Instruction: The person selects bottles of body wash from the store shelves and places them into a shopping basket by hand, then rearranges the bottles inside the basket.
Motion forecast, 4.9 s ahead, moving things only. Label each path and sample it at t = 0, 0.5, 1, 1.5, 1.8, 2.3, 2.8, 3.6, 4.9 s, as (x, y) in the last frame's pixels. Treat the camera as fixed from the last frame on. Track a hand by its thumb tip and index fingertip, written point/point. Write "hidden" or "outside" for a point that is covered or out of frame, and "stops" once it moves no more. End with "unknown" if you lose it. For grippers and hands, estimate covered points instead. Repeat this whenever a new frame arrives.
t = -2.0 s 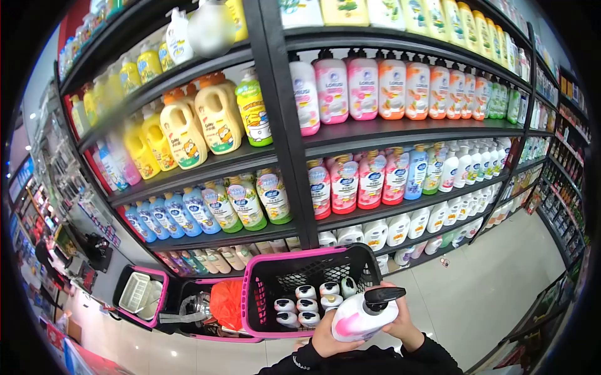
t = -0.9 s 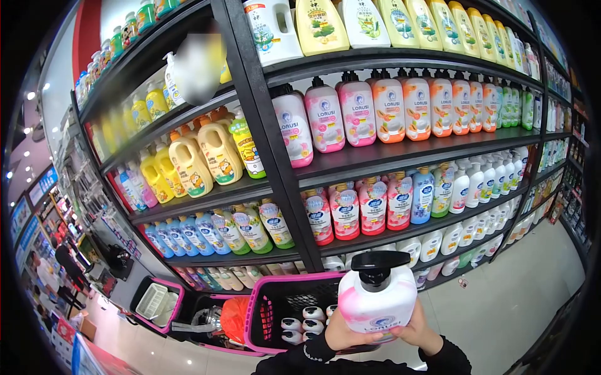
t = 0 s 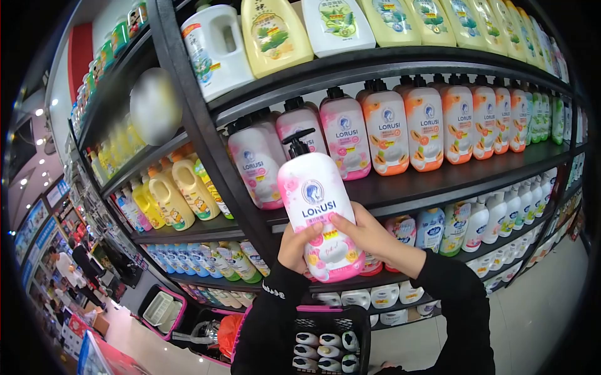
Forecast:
pink LORUSI pump bottle: (319, 216) (327, 163) (321, 155) (321, 156) (309, 157) (299, 156) (299, 156) (290, 166) hidden
left hand: (320, 228)/(323, 210) (325, 170)/(325, 162) (323, 167)/(318, 155) (324, 176)/(306, 162) (319, 201)/(292, 174) (314, 200)/(286, 174) (312, 206)/(287, 178) (295, 333)/(302, 318) outside
right hand: (331, 218)/(328, 213) (337, 161)/(329, 161) (334, 160)/(327, 153) (338, 184)/(336, 161) (326, 183)/(328, 159) (314, 182)/(317, 160) (315, 185)/(324, 163) (337, 340)/(332, 323) outside

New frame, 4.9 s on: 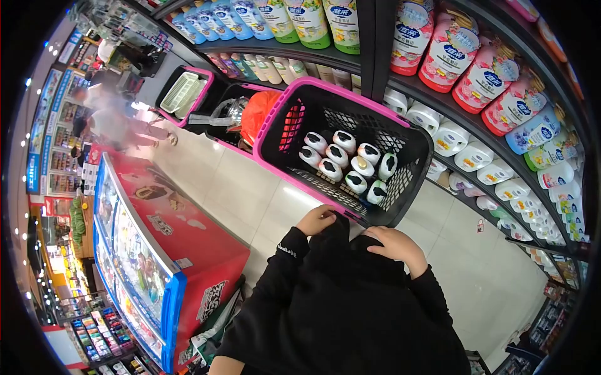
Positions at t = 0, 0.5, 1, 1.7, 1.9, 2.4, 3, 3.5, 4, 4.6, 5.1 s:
pink LORUSI pump bottle: (316, 143) (316, 143) (316, 143) (317, 144) (319, 142) (323, 144) (320, 141) (302, 136) (300, 134) (380, 157) (544, 110)
left hand: (334, 218)/(335, 209) (307, 169)/(310, 163) (306, 147)/(308, 145) (312, 137)/(308, 136) (315, 138)/(311, 138) (318, 141)/(315, 142) (318, 133)/(313, 134) (297, 125)/(304, 130) (280, 152)/(298, 131) (359, 200)/(382, 139) (551, 186)/(543, 104)
right hand: (370, 250)/(370, 231) (339, 207)/(342, 194) (315, 152)/(320, 141) (315, 142)/(317, 131) (314, 138)/(317, 127) (318, 143)/(321, 130) (316, 143)/(317, 126) (302, 145)/(303, 122) (287, 149)/(306, 113) (370, 198)/(410, 121) unknown

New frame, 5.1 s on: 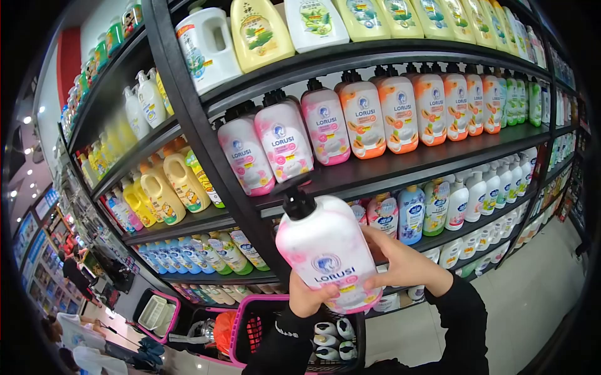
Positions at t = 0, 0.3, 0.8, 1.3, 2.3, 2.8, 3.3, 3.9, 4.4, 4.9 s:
pink LORUSI pump bottle: (329, 253) (355, 210) (348, 150) (339, 133) (335, 131) (325, 132) (327, 138) stops
left hand: (338, 288)/(326, 251) (360, 234)/(349, 207) (345, 150)/(343, 146) (340, 136)/(335, 131) (345, 181)/(326, 150) (341, 181)/(320, 152) (333, 188)/(328, 171) (297, 302)/(296, 285) (268, 332)/(269, 329) (269, 347)/(267, 349)
right hand: (361, 289)/(355, 225) (381, 247)/(376, 201) (365, 161)/(359, 141) (357, 145)/(353, 124) (356, 161)/(356, 142) (343, 161)/(346, 142) (351, 168)/(351, 147) (343, 288)/(327, 276) (330, 332)/(326, 324) (291, 355)/(288, 345)

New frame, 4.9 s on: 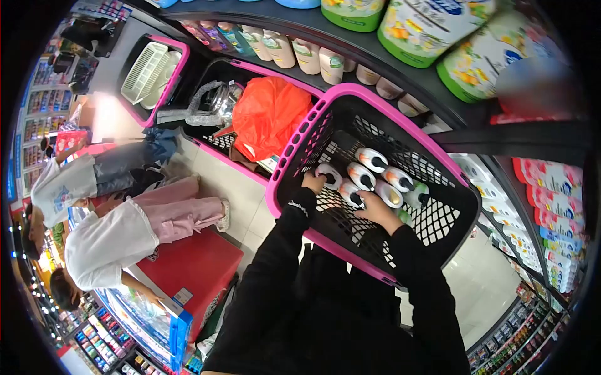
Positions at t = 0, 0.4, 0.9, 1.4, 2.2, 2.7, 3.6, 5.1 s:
pink LORUSI pump bottle: (328, 176) (327, 173) (329, 174) (334, 175) (353, 179) (438, 299) hidden hidden
left hand: (324, 175)/(315, 170) (318, 168)/(317, 175) (314, 164)/(320, 175) (316, 170)/(319, 175) (341, 194)/(340, 159) (412, 297)/(432, 266) unknown
right hand: (356, 216)/(358, 192) (332, 195)/(337, 172) (327, 186)/(336, 162) (324, 179)/(337, 160) (351, 198)/(366, 169) (440, 335)/(462, 291) outside/(525, 363) unknown

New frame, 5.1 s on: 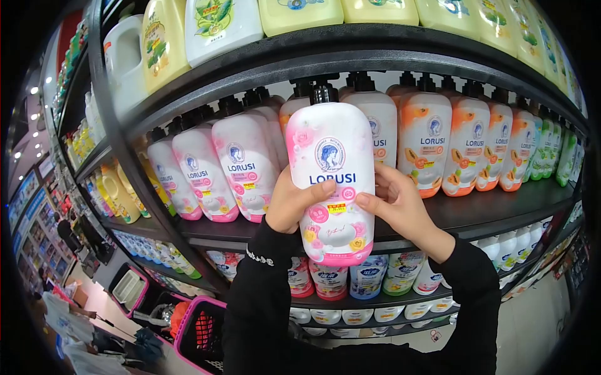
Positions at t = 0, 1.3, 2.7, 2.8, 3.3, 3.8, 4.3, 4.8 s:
pink LORUSI pump bottle: (332, 184) (318, 163) (308, 159) (307, 158) (306, 163) stops
left hand: (333, 185)/(332, 158) (331, 240)/(318, 200) (332, 234)/(308, 195) (331, 233)/(307, 195) (344, 285)/(342, 261) (387, 364)/(389, 353) outside outside
right hand: (359, 199)/(358, 164) (340, 213)/(346, 173) (327, 209)/(334, 166) (327, 209)/(334, 167) (373, 297)/(381, 259) outside outside outside

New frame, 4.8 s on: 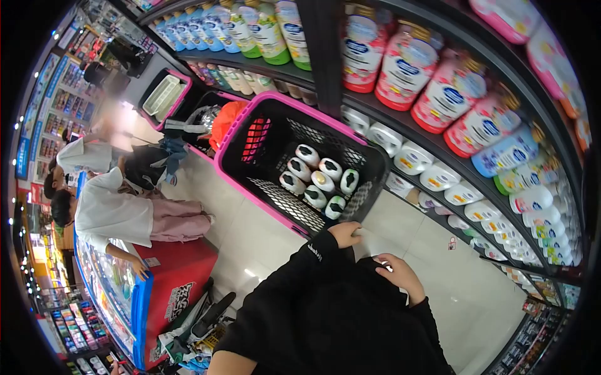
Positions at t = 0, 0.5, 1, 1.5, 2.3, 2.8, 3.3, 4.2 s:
left hand: (360, 239)/(360, 228) (336, 225)/(337, 218) (327, 242)/(329, 233) (302, 235)/(305, 228) (275, 168)/(279, 167) (295, 151)/(295, 151) (314, 148)/(312, 151) (311, 147)/(311, 148)
right hand: (377, 270)/(380, 258) (352, 268)/(359, 256) (339, 310)/(349, 298) (325, 308)/(336, 296) (288, 209)/(294, 199) (310, 178)/(319, 171) (310, 167)/(321, 153) (304, 157)/(311, 144)

